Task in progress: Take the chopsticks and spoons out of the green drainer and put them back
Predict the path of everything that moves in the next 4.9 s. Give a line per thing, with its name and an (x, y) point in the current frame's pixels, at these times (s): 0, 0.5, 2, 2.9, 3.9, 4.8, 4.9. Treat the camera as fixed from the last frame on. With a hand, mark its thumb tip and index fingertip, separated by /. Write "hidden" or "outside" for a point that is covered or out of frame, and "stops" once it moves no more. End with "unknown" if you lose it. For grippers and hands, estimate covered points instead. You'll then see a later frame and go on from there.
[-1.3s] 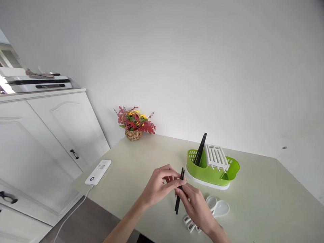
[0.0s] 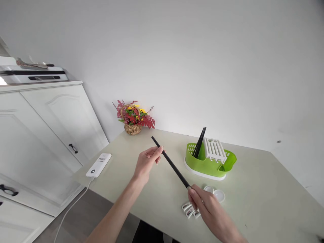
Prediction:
black chopsticks: (172, 164) (187, 157) (195, 139) stops
white soup spoon: (214, 199) (214, 199) (214, 199) (214, 199) (225, 148) (198, 157) (198, 156)
left hand: (163, 147)/(164, 152) (183, 148)/(182, 149) (200, 135)/(197, 138) (167, 159)/(166, 162) (164, 163)/(164, 168) stops
right hand: (190, 190)/(195, 206) (210, 182)/(213, 199) (237, 201)/(234, 201) (225, 187)/(223, 197) (248, 151)/(249, 150) (205, 158)/(201, 157) (205, 157)/(201, 156)

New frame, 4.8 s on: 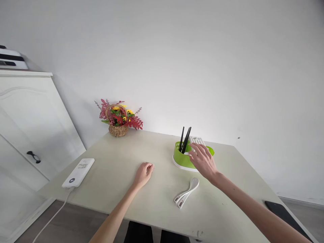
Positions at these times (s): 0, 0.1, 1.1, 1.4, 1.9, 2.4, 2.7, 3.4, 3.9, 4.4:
white soup spoon: (187, 191) (187, 191) (187, 190) (188, 192) (197, 186) (203, 137) (185, 143) (181, 151) stops
right hand: (193, 154)/(189, 154) (193, 154)/(189, 153) (195, 180)/(198, 181) (196, 182)/(198, 182) (203, 179)/(204, 178) (213, 135)/(212, 134) (189, 140)/(189, 141) (185, 151)/(184, 154) (198, 160)/(195, 157) (197, 182)/(199, 188)

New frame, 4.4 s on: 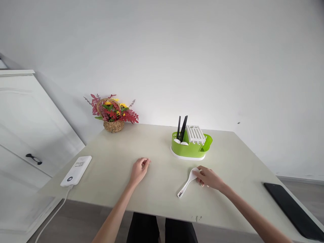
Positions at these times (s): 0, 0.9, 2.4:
white soup spoon: (189, 181) (176, 128) (173, 138)
right hand: (194, 171)/(196, 176) (177, 126)/(180, 127) (206, 169)/(206, 157)

